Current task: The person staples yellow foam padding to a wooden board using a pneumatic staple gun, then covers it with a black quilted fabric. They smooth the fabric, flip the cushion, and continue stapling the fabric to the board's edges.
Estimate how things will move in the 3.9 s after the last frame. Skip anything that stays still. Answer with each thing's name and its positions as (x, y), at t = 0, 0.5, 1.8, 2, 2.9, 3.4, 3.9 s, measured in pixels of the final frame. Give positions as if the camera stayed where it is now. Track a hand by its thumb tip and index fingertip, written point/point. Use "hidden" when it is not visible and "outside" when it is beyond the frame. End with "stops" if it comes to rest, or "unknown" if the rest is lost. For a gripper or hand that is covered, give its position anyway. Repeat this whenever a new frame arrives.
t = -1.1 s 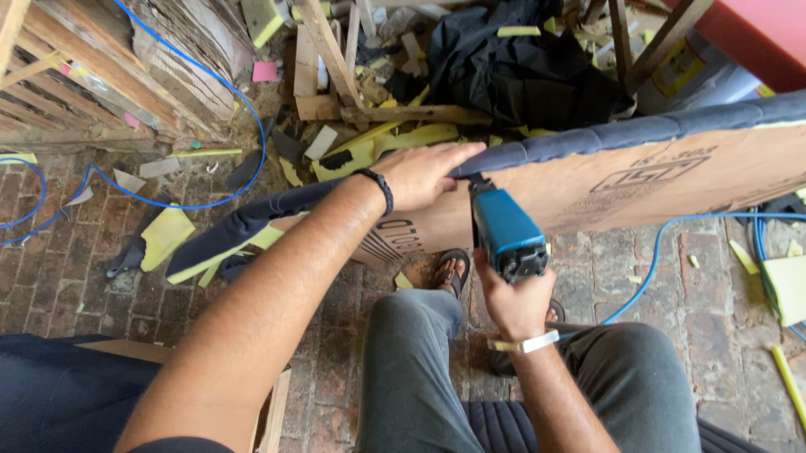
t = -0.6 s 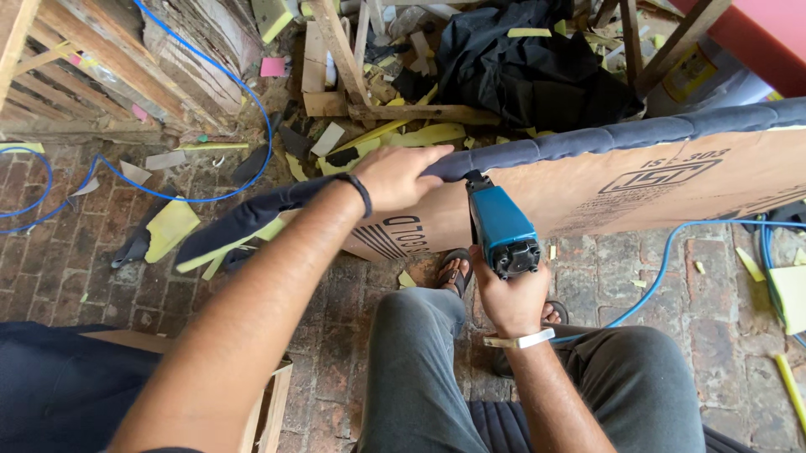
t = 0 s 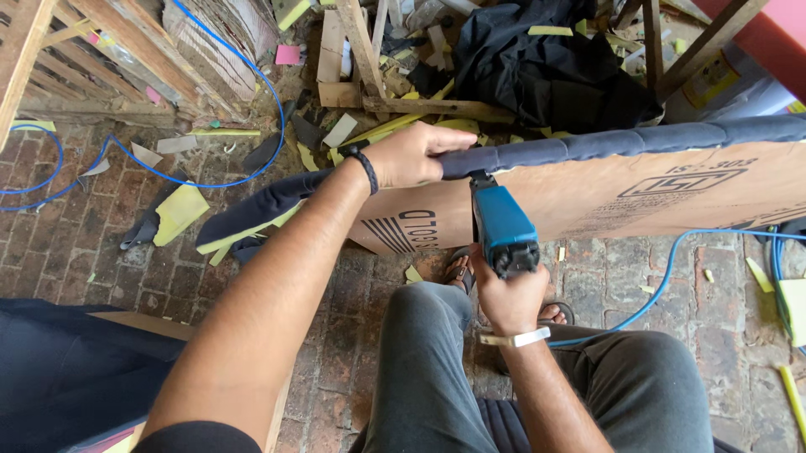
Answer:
blue pneumatic staple gun: (504, 226) (476, 226) outside outside outside stops
plywood board with yellow foam and black quilted fabric: (554, 194) (540, 192) (561, 112) (579, 86) (661, 112) outside outside
left hand: (447, 155)/(477, 129) (419, 106)/(440, 117) (393, 82)/(381, 101) (427, 89)/(413, 96) (520, 177)/(526, 122) (543, 161)/(577, 118) (564, 73)/(635, 10)
right hand: (474, 251)/(481, 258) (457, 250)/(467, 258) outside outside outside outside outside

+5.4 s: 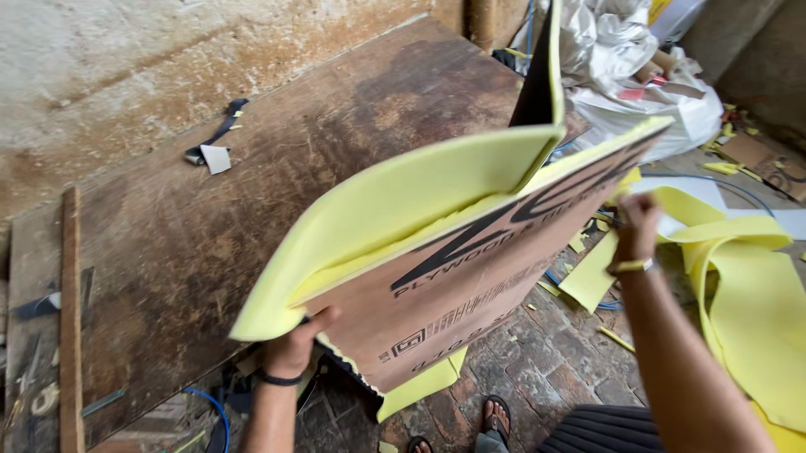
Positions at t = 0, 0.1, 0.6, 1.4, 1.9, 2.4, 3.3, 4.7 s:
plywood board with yellow foam and black quilted fabric: (460, 271) (439, 281) (314, 286) (288, 346) (259, 387) (295, 400) (410, 360) (399, 371)
left hand: (332, 314)/(315, 282) (296, 339)/(280, 306) (367, 304)/(327, 276) (252, 340)/(222, 338) (349, 357)/(349, 316) (342, 389)/(336, 386) (391, 394)/(394, 388) (382, 388)/(376, 373)
right hand: (617, 200)/(626, 202) (634, 172)/(640, 166) (430, 269)/(422, 224) (375, 273)/(373, 264) (378, 353)/(363, 338) (420, 363)/(399, 336) (477, 306)/(453, 303) (424, 346)/(402, 341)

